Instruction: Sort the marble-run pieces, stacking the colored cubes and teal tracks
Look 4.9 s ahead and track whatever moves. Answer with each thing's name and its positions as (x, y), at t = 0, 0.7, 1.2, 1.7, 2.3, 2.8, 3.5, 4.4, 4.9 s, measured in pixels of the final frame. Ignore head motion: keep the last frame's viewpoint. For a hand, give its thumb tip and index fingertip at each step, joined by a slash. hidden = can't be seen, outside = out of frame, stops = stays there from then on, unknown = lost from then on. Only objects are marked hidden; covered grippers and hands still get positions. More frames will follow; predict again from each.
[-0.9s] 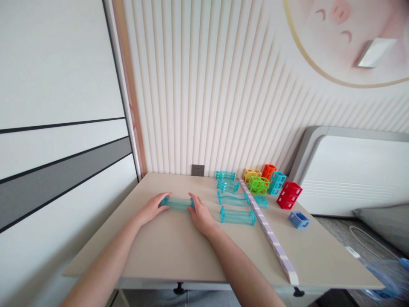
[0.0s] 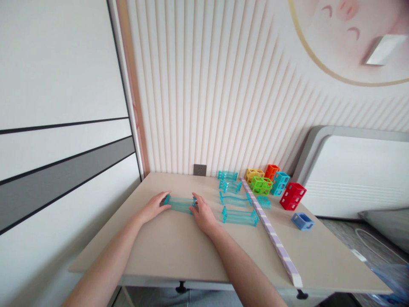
straight teal track: (180, 204) (179, 205) (180, 205) (180, 205) (183, 200) (238, 204) (242, 209) stops
left hand: (171, 205)/(172, 193) (169, 205)/(170, 196) (168, 209)/(170, 196) (167, 210)/(170, 197) (170, 206)/(172, 194) (224, 213)/(224, 197) (229, 218)/(229, 196) (227, 220)/(227, 198) (227, 217)/(227, 199)
right hand: (192, 208)/(191, 194) (189, 211)/(191, 196) (191, 212)/(192, 196) (191, 214)/(191, 196) (196, 208)/(196, 190) (253, 211)/(251, 192) (259, 217)/(256, 198) (257, 217)/(252, 201) (258, 216)/(251, 204)

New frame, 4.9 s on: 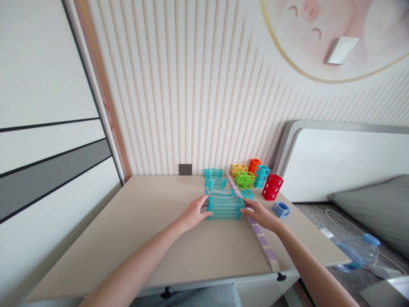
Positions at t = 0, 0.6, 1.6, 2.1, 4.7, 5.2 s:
right hand: (240, 209)/(234, 199) (240, 215)/(236, 203) (237, 214)/(236, 211) (244, 216)/(241, 204) unknown

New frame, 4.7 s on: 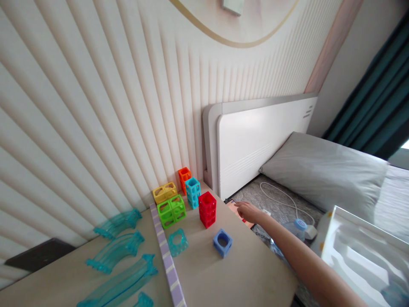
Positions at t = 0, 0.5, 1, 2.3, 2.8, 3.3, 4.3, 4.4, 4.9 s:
wavy teal track: (120, 284) (120, 284) (120, 284) (82, 306) outside outside outside outside outside
curved teal track: (116, 251) (116, 251) (116, 251) (116, 251) (116, 251) (116, 251) (108, 251) (91, 260) outside
curved teal track: (118, 223) (118, 223) (118, 223) (118, 223) (118, 223) (118, 223) (109, 227) (88, 238) (50, 279)

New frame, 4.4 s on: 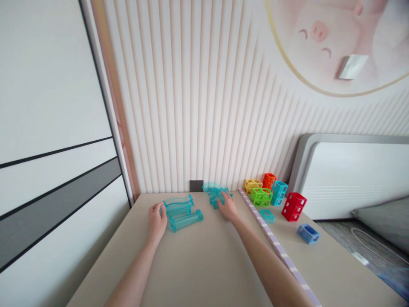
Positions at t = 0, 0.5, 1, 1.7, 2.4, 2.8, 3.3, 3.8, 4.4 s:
straight teal track: (179, 212) (183, 211) (182, 209) (189, 217) (186, 224) (191, 230) (195, 224) (199, 225) (202, 224)
straight teal track: (187, 221) (186, 218) (182, 215) (177, 213) (180, 212) (183, 214) (181, 213) (187, 222) (184, 219)
curved teal track: (218, 200) (209, 208) (212, 211) (216, 215) stops
curved teal track: (214, 189) (207, 197) (207, 198) stops
left hand: (164, 206)/(165, 204) (181, 224)/(179, 214) (177, 218)/(173, 219) (173, 213)/(171, 220) (180, 218)/(178, 220) (180, 216)/(180, 216) (179, 216)/(179, 215) (187, 231)/(192, 228) (176, 216)/(179, 211)
right hand: (219, 200)/(221, 193) (211, 215)/(208, 206) (216, 209)/(214, 203) (198, 226)/(194, 213) (191, 238)/(185, 223) (195, 234)/(189, 225) (201, 227)/(194, 215) (204, 226)/(196, 216) (208, 231)/(197, 212)

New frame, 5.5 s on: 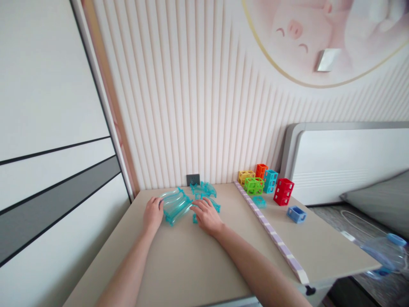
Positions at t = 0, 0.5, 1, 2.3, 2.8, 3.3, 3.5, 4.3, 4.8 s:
wavy teal track: (172, 199) (178, 194) (179, 194) (164, 201) stops
left hand: (162, 201)/(164, 201) (166, 201)/(168, 200) (167, 200)/(168, 202) (182, 215)/(183, 208) (177, 209)/(179, 205) (176, 207)/(177, 210) (172, 205)/(172, 211) (171, 207)/(173, 212) (174, 209)/(175, 212)
right hand: (197, 213)/(189, 209) (195, 210)/(188, 201) (194, 209)/(192, 206) (195, 209)/(192, 201) (197, 206)/(195, 207) (197, 207)/(195, 207) (197, 206)/(195, 207) (198, 206)/(194, 208) (207, 194)/(204, 190)

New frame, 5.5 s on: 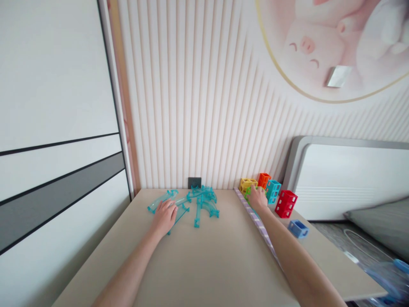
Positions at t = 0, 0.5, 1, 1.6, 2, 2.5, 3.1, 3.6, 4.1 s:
straight teal track: (179, 217) (171, 226) (171, 226) (171, 226) (171, 226) (171, 226) (171, 226) hidden hidden
green cube block: (249, 193) (201, 201) (193, 219) (195, 226) (197, 225) (197, 223) (197, 224) (179, 207) (180, 207)
green cube block: (236, 198) (212, 199) (204, 215) (207, 224) (210, 225) (209, 218) (213, 215) (218, 211) (212, 209)
left hand: (176, 208)/(178, 210) (195, 217)/(191, 196) (196, 230)/(189, 200) (198, 239)/(195, 208) (200, 241)/(197, 207) (201, 236)/(195, 204) (200, 237)/(197, 207) (185, 211)/(174, 192) (186, 212)/(175, 192)
right hand: (251, 194)/(251, 187) (210, 207)/(212, 196) (209, 226)/(203, 220) (203, 241)/(206, 206) (205, 236)/(207, 206) (207, 224)/(206, 209) (220, 210)/(212, 209) (217, 209)/(217, 207) (210, 214)/(214, 205)

